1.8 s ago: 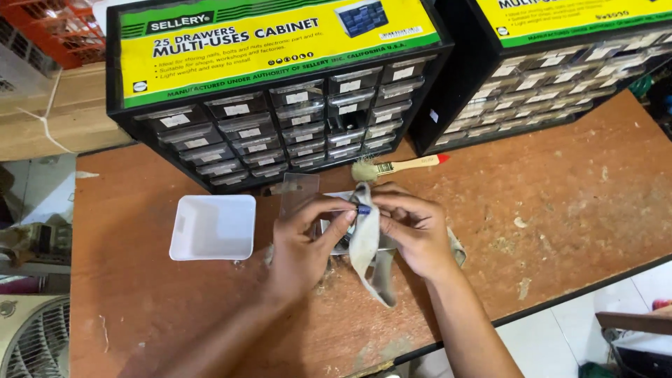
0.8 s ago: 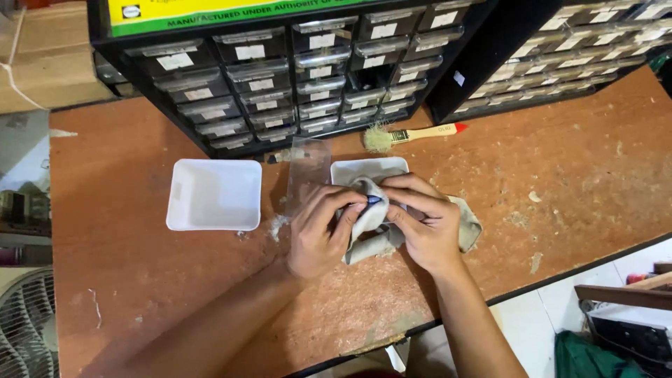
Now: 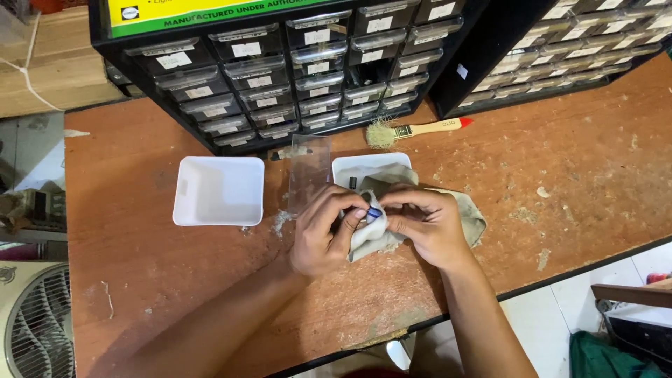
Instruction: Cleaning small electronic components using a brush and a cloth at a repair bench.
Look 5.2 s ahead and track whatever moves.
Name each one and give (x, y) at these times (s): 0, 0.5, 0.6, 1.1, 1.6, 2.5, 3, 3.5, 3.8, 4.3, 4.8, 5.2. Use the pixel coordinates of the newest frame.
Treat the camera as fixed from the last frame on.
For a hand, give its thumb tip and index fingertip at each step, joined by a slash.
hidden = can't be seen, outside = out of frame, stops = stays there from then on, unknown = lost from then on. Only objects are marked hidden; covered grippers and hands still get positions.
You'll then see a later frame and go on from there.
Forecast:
grey-beige cloth rag: (378, 228) (381, 223) (383, 222) (388, 220) (385, 220) (450, 206) (457, 206) (386, 208) (381, 214) (393, 212) (395, 223) (403, 224)
small blue capacitor: (374, 212) (377, 203) (377, 202) (381, 198) (381, 197) (372, 201) (378, 195) (378, 186) (380, 187) (385, 194) (383, 190) (389, 200)
left hand: (361, 206)/(366, 206) (362, 204)/(367, 201) (367, 205)/(362, 192) (374, 201)/(376, 191) (364, 200)/(369, 198) (362, 204)/(372, 207) (374, 202)/(377, 190) (363, 187)/(375, 176) (366, 191)/(374, 185) (369, 192)/(377, 187) (367, 186)/(374, 181) (382, 199)/(385, 194)
right hand: (378, 220)/(378, 206) (379, 209)/(380, 200) (384, 207)/(383, 197) (385, 196)/(381, 192) (377, 198)/(378, 189) (371, 199)/(369, 195) (377, 198)/(373, 202) (401, 186)/(399, 176) (380, 196)/(383, 180) (419, 187)/(400, 174) (388, 205)/(388, 181) (398, 201)/(398, 191)

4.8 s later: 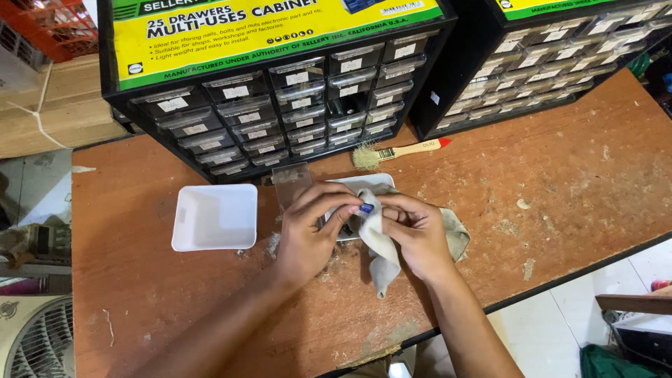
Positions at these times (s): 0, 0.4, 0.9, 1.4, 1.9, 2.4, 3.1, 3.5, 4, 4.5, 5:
grey-beige cloth rag: (381, 239) (388, 239) (381, 240) (378, 233) (377, 233) (368, 236) (402, 222) (433, 224) (395, 243) (454, 225) (452, 237)
small blue capacitor: (365, 208) (372, 218) (370, 213) (369, 207) (368, 209) (367, 211) (357, 201) (338, 206) (318, 211) (301, 215) hidden
left hand: (350, 205)/(356, 201) (364, 217)/(367, 212) (357, 213)/(362, 207) (359, 208)/(360, 197) (358, 220)/(362, 212) (357, 210)/(359, 205) (345, 201)/(351, 193) (297, 211)/(304, 209) (304, 233)/(314, 229) (295, 224)/(303, 204) (331, 244)/(335, 220)
right hand: (374, 223)/(373, 200) (382, 218)/(382, 209) (372, 223)/(374, 206) (372, 213)/(376, 197) (380, 209)/(377, 204) (366, 221)/(371, 208) (404, 204)/(399, 195) (454, 204)/(449, 195) (391, 209)/(393, 223) (519, 164)/(511, 183) (354, 214)/(344, 214)

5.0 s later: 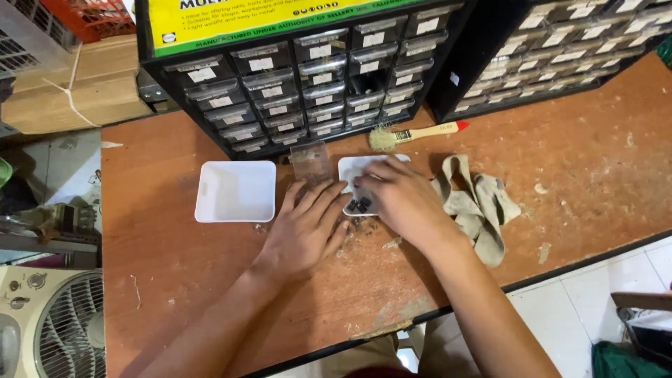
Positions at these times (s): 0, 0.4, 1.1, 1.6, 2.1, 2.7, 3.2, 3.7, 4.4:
small black capacitor: (368, 183) (378, 184) (354, 216) (355, 217) (356, 216) (341, 222) (330, 214) (323, 204) (331, 201)
wooden paintbrush with red tip: (418, 133) (418, 133) (418, 133) (418, 133) (418, 133) (417, 134) (432, 139) (446, 173) (433, 217)
left hand: (346, 220)/(351, 197) (343, 216)/(343, 190) (350, 227)/(347, 208) (349, 232)/(350, 215) (352, 231)/(351, 215) (344, 228)/(338, 219) (335, 217)/(327, 212) (325, 213)/(319, 194) (331, 216)/(328, 191)
right hand: (369, 192)/(359, 192) (379, 194)/(371, 182) (355, 227)/(353, 216) (358, 221)/(360, 215) (360, 223)/(365, 213) (435, 149)/(429, 129) (432, 159)/(432, 139) (448, 202)/(456, 184) (454, 246)/(480, 232)

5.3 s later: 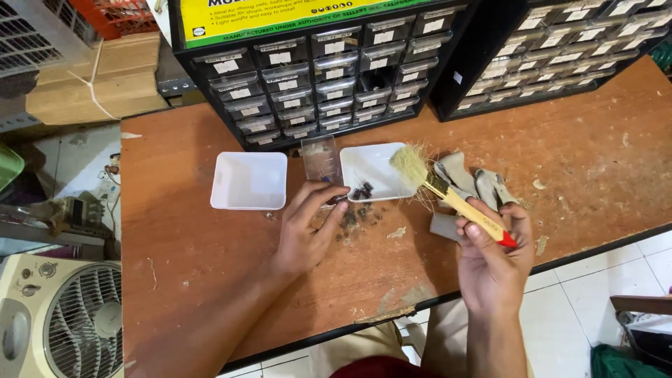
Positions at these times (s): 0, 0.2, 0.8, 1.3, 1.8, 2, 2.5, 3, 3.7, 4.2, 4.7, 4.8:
small black capacitor: (342, 197) (342, 200) (345, 208) (358, 212) (358, 208) (358, 209) (357, 202) (357, 208) hidden hidden (344, 192) (359, 206)
wooden paintbrush with red tip: (454, 200) (455, 224) (440, 227) (447, 228) (451, 226) (452, 232) (452, 234) (450, 238) (412, 244) (406, 255) (423, 245) (435, 233)
left hand: (346, 205)/(346, 188) (348, 207)/(344, 190) (352, 211)/(351, 197) (357, 229)/(357, 213) (344, 216)/(353, 205) (342, 215)/(355, 204) (348, 214)/(354, 209) (339, 215)/(354, 206) (344, 212)/(348, 206) (343, 207)/(343, 206) (336, 201)/(341, 197) (347, 214)/(351, 211)
right hand: (471, 230)/(500, 213) (479, 225)/(491, 215) (444, 235)/(461, 221) (452, 236)/(448, 223) (455, 233)/(452, 221) (456, 240)/(454, 226) (451, 240)/(451, 226) (453, 243)/(450, 229) (405, 249)/(404, 234) (396, 262)/(400, 245) (419, 255)/(413, 240) (410, 249)/(408, 232)

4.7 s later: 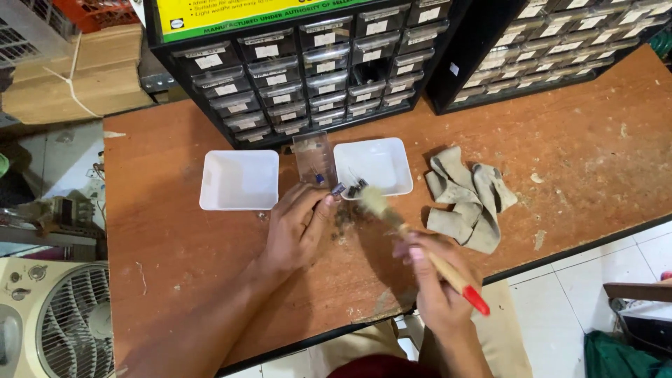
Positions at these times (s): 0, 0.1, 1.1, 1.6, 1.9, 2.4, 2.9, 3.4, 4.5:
small black capacitor: (338, 190) (354, 205) (348, 192) (341, 196) (336, 199) (343, 198) (350, 197) (347, 193) (344, 195)
wooden paintbrush with red tip: (420, 246) (433, 234) (422, 249) (385, 255) (397, 252) (403, 252) (429, 255) (409, 267) (413, 257)
left hand: (330, 200)/(335, 195) (342, 213)/(345, 210) (339, 205)/(344, 198) (329, 201)/(338, 195) (330, 209)/(327, 219) (329, 210)/(322, 223) (341, 208)/(348, 211) (340, 207)/(339, 199) (335, 203)/(334, 192)
right hand: (416, 255)/(410, 240) (406, 249)/(405, 232) (424, 262)/(417, 231) (379, 261)/(370, 246) (390, 261)/(379, 244) (407, 272)/(390, 253) (445, 268)/(422, 248) (406, 260)/(389, 252) (412, 253)/(396, 245)

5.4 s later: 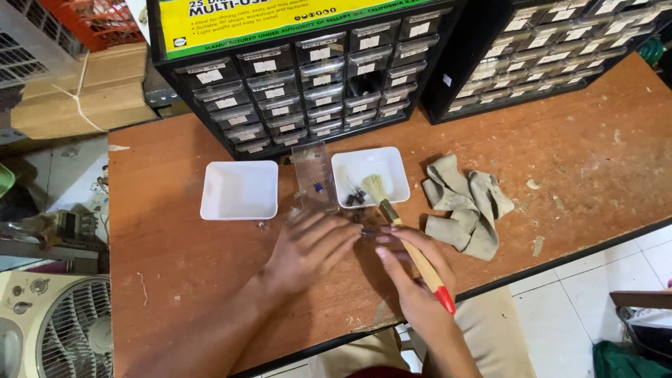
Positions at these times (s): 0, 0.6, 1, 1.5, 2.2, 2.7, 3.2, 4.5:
small black capacitor: (368, 233) (374, 236) (372, 234) (341, 198) (342, 202) (343, 205) (344, 202) (350, 208)
wooden paintbrush with red tip: (406, 242) (402, 245) (397, 244) (398, 259) (396, 259) (402, 260) (411, 251) (403, 255)
left hand: (353, 233)/(359, 231) (360, 246)/(369, 236) (363, 243)/(365, 234) (333, 210)/(333, 200) (334, 213)/(332, 200) (339, 216)/(337, 204) (339, 215)/(338, 204) (339, 219)/(343, 210)
right hand: (379, 257)/(390, 232) (379, 250)/(384, 234) (377, 247)/(379, 233) (396, 271)/(385, 252) (397, 270)/(384, 250) (401, 270)/(384, 251) (413, 270)/(397, 244) (398, 268)/(391, 248)

